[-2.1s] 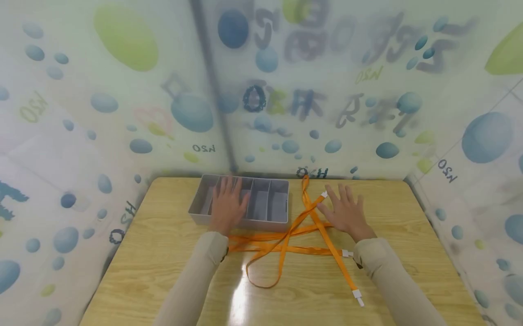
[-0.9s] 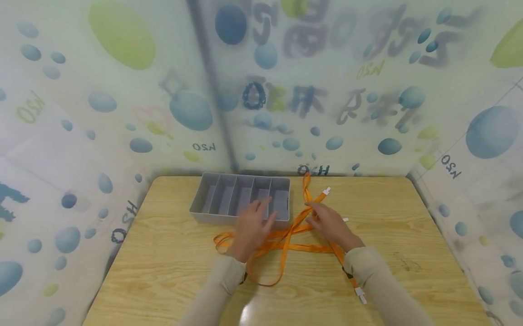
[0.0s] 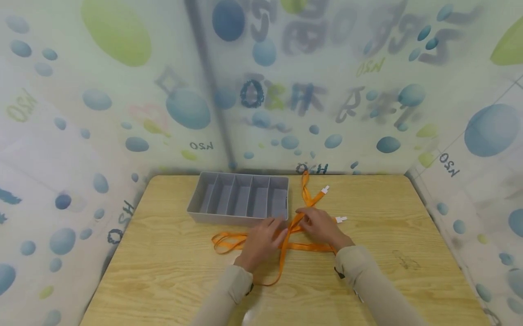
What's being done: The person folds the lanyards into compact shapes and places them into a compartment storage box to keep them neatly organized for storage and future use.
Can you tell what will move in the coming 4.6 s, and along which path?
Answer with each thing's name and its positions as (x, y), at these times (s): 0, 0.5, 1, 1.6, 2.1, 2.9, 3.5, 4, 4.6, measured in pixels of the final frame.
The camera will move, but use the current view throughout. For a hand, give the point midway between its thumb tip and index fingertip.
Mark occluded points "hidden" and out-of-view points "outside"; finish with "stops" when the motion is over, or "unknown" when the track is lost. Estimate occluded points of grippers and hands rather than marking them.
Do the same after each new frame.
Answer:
orange lanyard with white clip: (288, 232) (288, 232) (289, 231) (288, 231) (288, 231) (288, 231) (289, 229) (290, 222) (287, 219)
left hand: (282, 226) (286, 234) (283, 240) (279, 240) (279, 238) (281, 238) (282, 237) (282, 230) (283, 222)

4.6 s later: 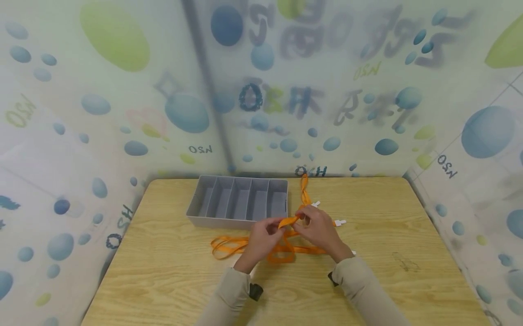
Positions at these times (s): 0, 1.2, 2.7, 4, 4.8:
orange lanyard with white clip: (287, 222) (287, 220) (290, 225) (288, 228) (284, 233)
left hand: (282, 224) (284, 220) (285, 234) (288, 236) (277, 223)
right hand: (289, 222) (286, 213) (283, 209) (279, 218) (277, 230)

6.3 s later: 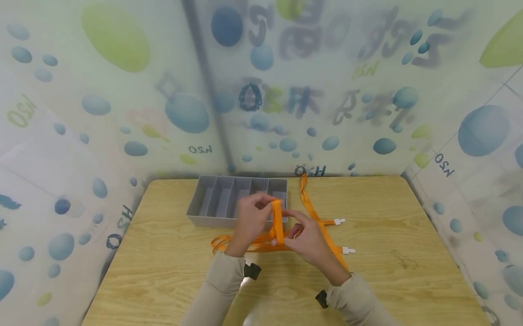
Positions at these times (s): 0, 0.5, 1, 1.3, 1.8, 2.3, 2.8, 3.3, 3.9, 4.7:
orange lanyard with white clip: (277, 223) (275, 219) (273, 216) (273, 216) (274, 217) (275, 222) (277, 223) (283, 223) (290, 219) (293, 219)
left hand: (276, 202) (275, 200) (273, 199) (272, 199) (272, 198) (273, 201) (274, 200) (277, 205) (282, 209) (287, 209)
right hand: (273, 225) (268, 223) (267, 222) (269, 222) (269, 228) (268, 234) (268, 233) (276, 231) (284, 222) (286, 221)

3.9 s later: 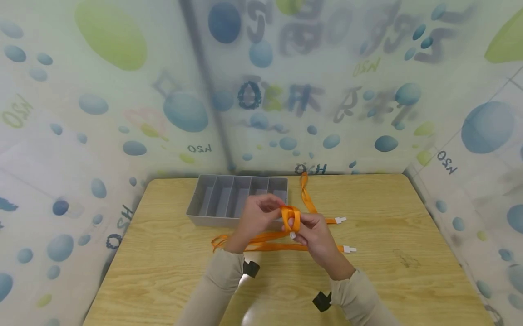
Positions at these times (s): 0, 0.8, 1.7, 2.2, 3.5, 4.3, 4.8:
orange lanyard with white clip: (290, 219) (293, 219) (295, 220) (292, 217) (283, 212) stops
left hand: (282, 209) (287, 208) (286, 215) (287, 216) (283, 221) (281, 220) (279, 217)

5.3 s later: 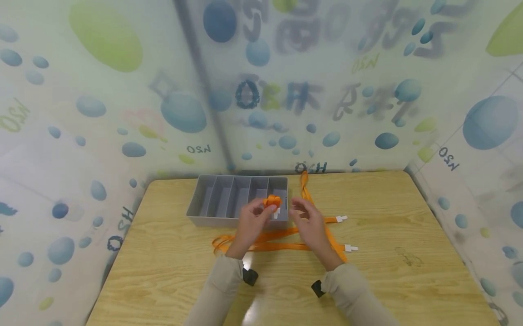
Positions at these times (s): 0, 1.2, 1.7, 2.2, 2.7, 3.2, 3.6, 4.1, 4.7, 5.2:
orange lanyard with white clip: (328, 235) (328, 235) (328, 235) (328, 235) (328, 235) (328, 235) (322, 224) stops
left hand: (272, 207) (271, 199) (274, 203) (274, 201) (273, 202) (280, 209) (289, 216) (298, 223) (303, 230) (304, 231)
right hand: (287, 205) (280, 210) (280, 210) (280, 210) (288, 210) (307, 212) (314, 217) (318, 220) (319, 224) (316, 226)

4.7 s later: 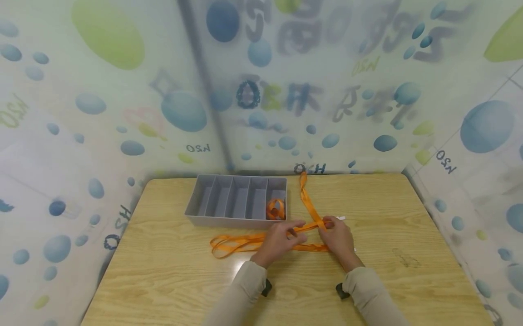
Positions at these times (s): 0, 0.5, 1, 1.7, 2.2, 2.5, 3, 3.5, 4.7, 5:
left hand: (302, 230) (303, 232) (302, 227) (302, 222) (302, 221) (302, 218) (305, 216) (308, 215) (305, 224) (304, 226)
right hand: (318, 225) (315, 227) (310, 230) (306, 230) (306, 234) (305, 235) (305, 232) (305, 227) (304, 216) (304, 216)

